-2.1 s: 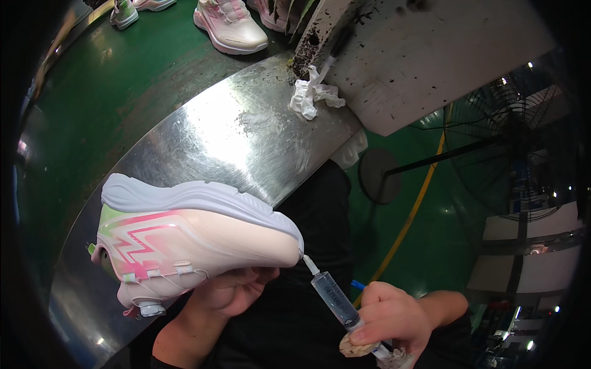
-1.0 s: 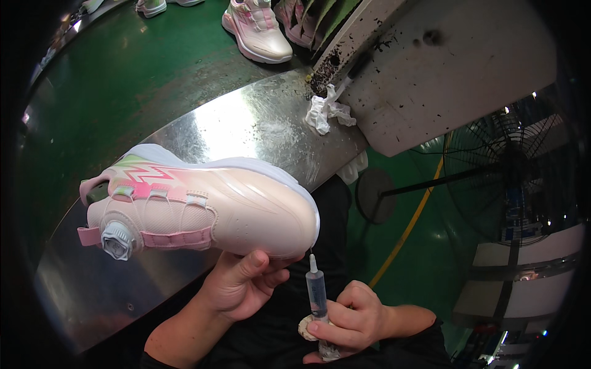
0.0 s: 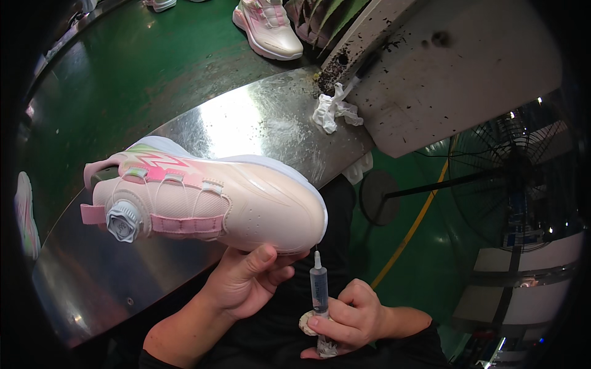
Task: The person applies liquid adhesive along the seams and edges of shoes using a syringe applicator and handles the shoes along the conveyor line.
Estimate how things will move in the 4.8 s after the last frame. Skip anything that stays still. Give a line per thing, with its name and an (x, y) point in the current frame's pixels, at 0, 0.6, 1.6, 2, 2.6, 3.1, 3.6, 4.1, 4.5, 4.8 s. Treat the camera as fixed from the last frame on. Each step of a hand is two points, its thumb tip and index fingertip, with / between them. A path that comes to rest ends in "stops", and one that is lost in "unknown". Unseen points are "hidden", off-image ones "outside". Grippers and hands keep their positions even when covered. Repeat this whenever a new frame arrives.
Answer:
clear glue syringe: (320, 301) (321, 299) (339, 233) (287, 195) (302, 174) (292, 185) (277, 148) (279, 154) stops
pink and white sneaker: (205, 199) (209, 199) (133, 255) (130, 234) (139, 219) (139, 229) (140, 232) (140, 219) (137, 222) (141, 216)
left hand: (263, 245)/(283, 224) (268, 243)/(284, 221) (149, 330)/(157, 292) (57, 220)/(67, 195) (76, 174)/(96, 166) (72, 177)/(87, 174) (68, 187)/(82, 176) (70, 184)/(80, 185) (67, 180)/(82, 174) (72, 181)/(92, 173)
right hand: (303, 349)/(307, 320) (307, 347)/(310, 317) (317, 298)/(338, 239) (275, 258)/(287, 194) (285, 238)/(300, 169) (283, 248)/(290, 176) (273, 223)/(274, 157) (192, 197)/(172, 175) (186, 204)/(166, 178) (186, 204)/(168, 177)

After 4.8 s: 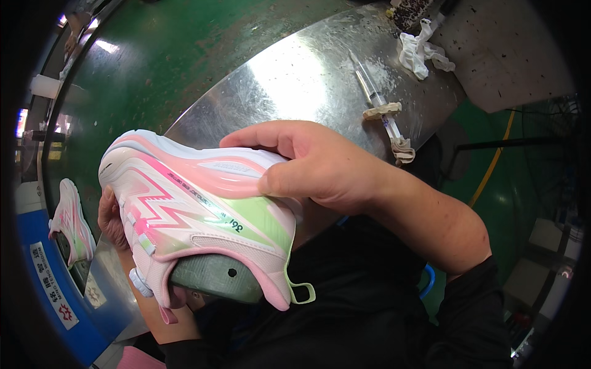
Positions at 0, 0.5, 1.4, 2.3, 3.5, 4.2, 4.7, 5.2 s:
clear glue syringe: (380, 107) (380, 107) (380, 107) (381, 111) (386, 110) (381, 112) (404, 138) (376, 144)
pink and white sneaker: (197, 212) (195, 213) (193, 218) (195, 188) outside stops
pink and white sneaker: (71, 221) (71, 221) (71, 221) (71, 221) (71, 221) (85, 218) (111, 211) (180, 193)
left hand: (107, 186)/(129, 169) (108, 192)/(127, 169) (108, 179)/(130, 158) (115, 212)/(129, 190) (98, 223)/(106, 227) unknown
right hand: (258, 189)/(227, 153) (256, 192)/(223, 156) (256, 196)/(222, 160) (385, 160)/(389, 101) (385, 170)/(386, 107) (371, 189)/(372, 100) (391, 211)/(398, 129) (380, 215)/(375, 148)

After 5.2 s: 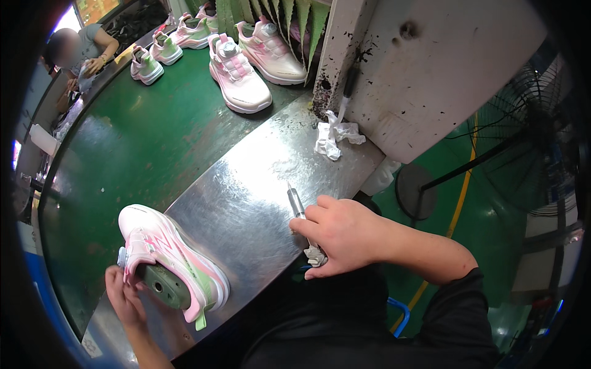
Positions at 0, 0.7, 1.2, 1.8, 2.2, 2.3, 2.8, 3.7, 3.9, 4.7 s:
clear glue syringe: (301, 220) (337, 202) (250, 295) (168, 339) (165, 339) (166, 336) (181, 322) (218, 295) (226, 298) (272, 309)
pink and white sneaker: (171, 263) (170, 257) (164, 304) (153, 319) (148, 320) (145, 319) (144, 309) (161, 282) (169, 280) (182, 271)
left hand: (113, 272)/(123, 269) (107, 230)/(122, 204) (143, 298)/(126, 242) (168, 329)/(127, 270) (161, 330)/(123, 268) (156, 331)/(121, 266) (140, 317)/(117, 255) (110, 278)/(125, 243) (111, 274)/(125, 247) (104, 250)/(120, 230)
right hand: (313, 270)/(301, 223) (372, 227)/(337, 188) (480, 313)/(253, 290) outside/(173, 341) outside/(172, 343) outside/(173, 340) outside/(195, 324) (346, 346)/(237, 293) (347, 346)/(243, 298) (372, 349)/(286, 316)

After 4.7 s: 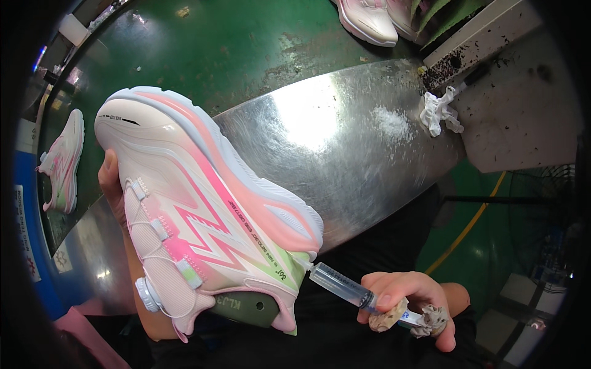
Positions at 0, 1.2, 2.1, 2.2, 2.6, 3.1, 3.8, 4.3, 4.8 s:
clear glue syringe: (363, 297) (355, 276) (325, 273) (321, 276) (324, 288) (336, 313) (409, 350) (439, 341) (423, 330)
pink and white sneaker: (205, 208) (183, 231) (158, 239) (160, 239) (193, 253) (218, 252) (258, 254) (283, 248) (299, 237)
left hand: (99, 161)/(129, 134) (119, 252)/(101, 219) (101, 279)/(108, 258) (117, 290)/(117, 265) (182, 340)/(179, 294) (233, 339)/(241, 306) (311, 326)/(312, 265) (344, 303)/(345, 232) (355, 279)/(359, 228)
right hand: (457, 349)/(379, 308) (427, 337)/(365, 283) (380, 351)/(328, 279) (377, 355)/(325, 284) outside/(323, 294) outside/(348, 320) outside/(424, 361) outside/(452, 358) outside/(424, 359)

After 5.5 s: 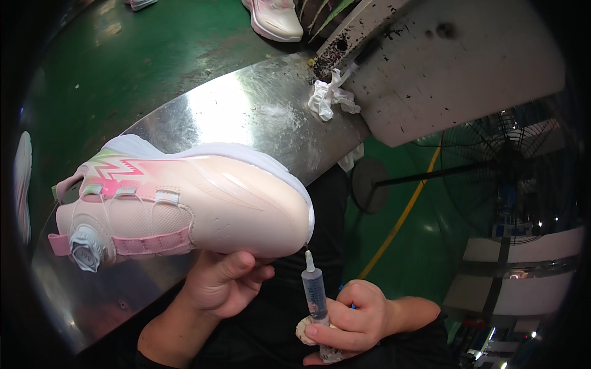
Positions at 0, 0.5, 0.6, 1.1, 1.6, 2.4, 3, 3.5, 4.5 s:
clear glue syringe: (318, 304) (314, 303) (314, 301) (313, 298) (358, 280) (287, 149) (287, 165) (190, 133) (179, 135)
pink and white sneaker: (185, 205) (180, 203) (183, 200) (183, 199) (159, 225) (108, 239) (114, 241) (110, 226) (106, 218)
left hand: (241, 254)/(255, 218) (238, 249)/(262, 219) (237, 248)/(261, 218) (244, 244)/(265, 216) (197, 311)/(216, 255) (48, 235)/(50, 206) (56, 241)/(51, 211) (48, 242)/(45, 213) (50, 231)/(51, 202)
right hand: (306, 351)/(305, 330) (300, 346)/(301, 327) (302, 345)/(303, 326) (304, 341)/(303, 322) (319, 333)/(342, 291) (267, 222)/(281, 149) (284, 259)/(289, 157) (172, 210)/(193, 118) (167, 196)/(180, 120)

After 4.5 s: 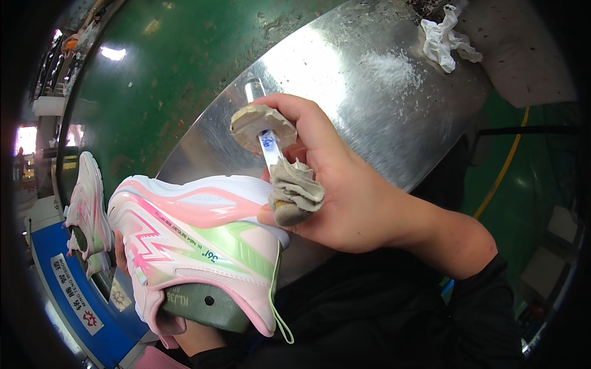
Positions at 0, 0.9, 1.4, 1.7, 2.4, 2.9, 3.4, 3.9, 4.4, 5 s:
clear glue syringe: (265, 134) (423, 131) (426, 151) (430, 131) (486, 263) (456, 287) (426, 273) (375, 143) (340, 157) (349, 155)
pink and white sneaker: (192, 247) (250, 229) outside stops
pink and white sneaker: (87, 203) (87, 203) (87, 203) (87, 203) (87, 203) (87, 203) (87, 203) (100, 198) (88, 183) (136, 212)
left hand: (131, 265)/(126, 231) (244, 322)/(247, 275) (269, 76)/(287, 71) (239, 167)/(262, 166) (319, 273)/(360, 218) (309, 296)/(341, 274) (246, 231)/(254, 234) (111, 249)/(106, 245) (146, 200)/(126, 187) (159, 260)/(156, 251)
right hand: (266, 219)/(260, 112) (421, 236)/(415, 110) (413, 236)/(421, 137) (429, 213)/(425, 108) unknown

